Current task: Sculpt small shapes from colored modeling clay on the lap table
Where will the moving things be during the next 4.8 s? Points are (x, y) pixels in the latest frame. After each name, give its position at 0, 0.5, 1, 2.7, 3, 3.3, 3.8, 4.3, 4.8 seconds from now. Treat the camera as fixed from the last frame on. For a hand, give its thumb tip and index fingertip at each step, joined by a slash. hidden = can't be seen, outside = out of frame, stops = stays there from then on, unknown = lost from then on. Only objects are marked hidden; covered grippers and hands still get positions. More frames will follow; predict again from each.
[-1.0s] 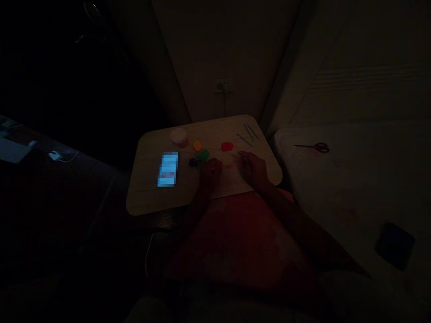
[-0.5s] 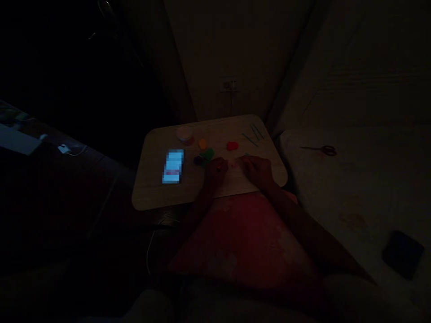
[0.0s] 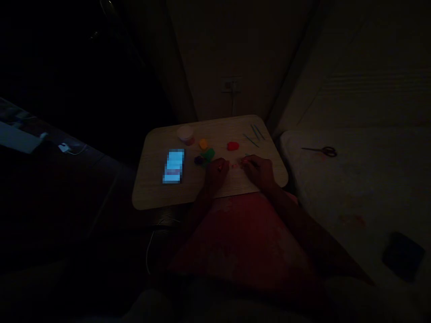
left hand: (228, 162)/(223, 171) (228, 162)/(224, 172) (234, 167)/(228, 176) (233, 165)/(231, 167) stops
right hand: (244, 162)/(241, 162) (249, 159)/(246, 162) (248, 160)/(244, 158) (251, 155)/(248, 165) (246, 159)/(240, 158) (242, 162)/(239, 161) (243, 163)/(242, 168) (244, 160)/(240, 156) (242, 163)/(239, 161)

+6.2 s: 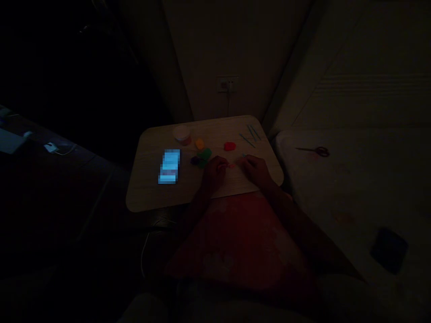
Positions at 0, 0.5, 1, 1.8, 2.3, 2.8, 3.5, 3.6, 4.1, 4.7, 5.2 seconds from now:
right hand: (241, 160)/(242, 168) (242, 159)/(236, 160) (238, 165)/(241, 168) (239, 163)/(238, 163) (240, 161)/(241, 169) (241, 160)/(236, 159) (240, 161)/(239, 168) (242, 159)/(238, 164) (242, 160)/(238, 156) (242, 160)/(244, 169) (245, 156)/(241, 153)

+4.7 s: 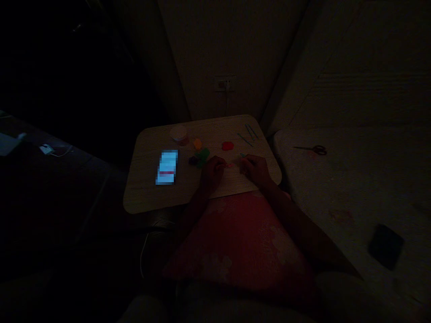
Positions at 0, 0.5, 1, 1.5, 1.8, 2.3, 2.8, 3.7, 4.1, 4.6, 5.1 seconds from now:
right hand: (240, 159)/(243, 169) (243, 156)/(239, 153) (240, 159)/(242, 162) (244, 156)/(239, 161) (246, 155)/(239, 152) (241, 158)/(242, 163) (246, 154)/(241, 158) (240, 160)/(248, 163) (243, 157)/(239, 160) (242, 157)/(239, 154) (240, 161)/(248, 164)

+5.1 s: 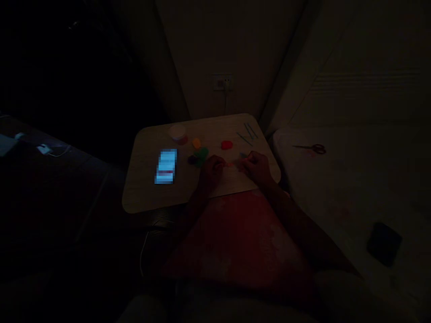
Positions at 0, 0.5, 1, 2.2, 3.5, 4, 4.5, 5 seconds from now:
right hand: (239, 160)/(247, 163) (243, 155)/(238, 155) (243, 155)/(239, 149) (241, 156)/(239, 152) (244, 157)/(239, 157) (244, 159)/(239, 158) (243, 155)/(238, 150) (240, 158)/(245, 160)

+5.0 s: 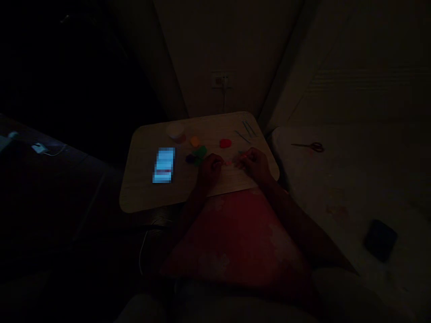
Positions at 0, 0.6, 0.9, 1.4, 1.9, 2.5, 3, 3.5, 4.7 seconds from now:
right hand: (239, 156)/(243, 158) (241, 154)/(238, 150) (237, 158)/(240, 159) (242, 153)/(237, 153) (238, 157)/(244, 159) (239, 156)/(237, 152) (241, 156)/(242, 160) (239, 157)/(238, 159) (238, 158)/(238, 157)

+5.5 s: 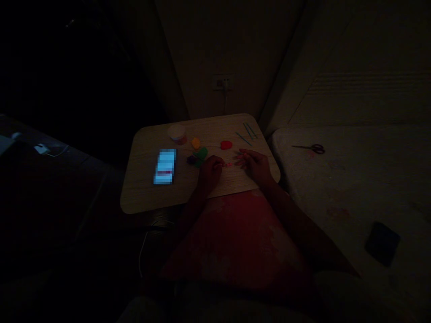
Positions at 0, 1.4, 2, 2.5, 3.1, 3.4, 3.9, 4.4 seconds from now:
right hand: (243, 154)/(238, 152) (240, 159)/(242, 162) (240, 158)/(237, 156) (240, 158)/(240, 163) (240, 157)/(238, 157) (241, 157)/(242, 164) (239, 158)/(238, 157) (242, 155)/(238, 157)

